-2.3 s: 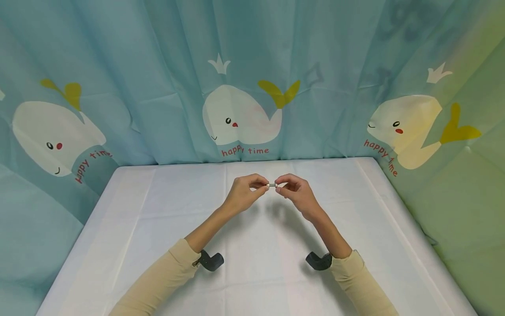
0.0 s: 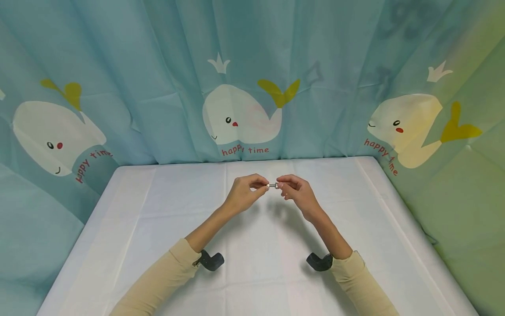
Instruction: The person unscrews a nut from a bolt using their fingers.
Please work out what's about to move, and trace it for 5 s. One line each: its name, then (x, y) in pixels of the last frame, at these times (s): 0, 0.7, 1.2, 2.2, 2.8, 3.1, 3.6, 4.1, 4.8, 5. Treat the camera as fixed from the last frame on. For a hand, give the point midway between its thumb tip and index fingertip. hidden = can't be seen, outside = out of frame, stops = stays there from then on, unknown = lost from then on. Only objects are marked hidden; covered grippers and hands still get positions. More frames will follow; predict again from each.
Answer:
silver metal bolt: (271, 185) (272, 185) (271, 186) (271, 185) (272, 185) (272, 186) (272, 185) (269, 187) (264, 198) (262, 201)
small silver nut: (277, 185) (276, 185) (277, 185) (276, 184) (277, 186) (278, 186) (279, 185) (277, 186) (278, 198) (279, 202)
left hand: (269, 187) (269, 188) (269, 188) (269, 188) (269, 188) (269, 188) (269, 187) (266, 189) (261, 200) (259, 203)
right hand: (277, 184) (276, 186) (277, 185) (277, 184) (277, 187) (276, 185) (278, 187) (278, 188) (278, 200) (279, 204)

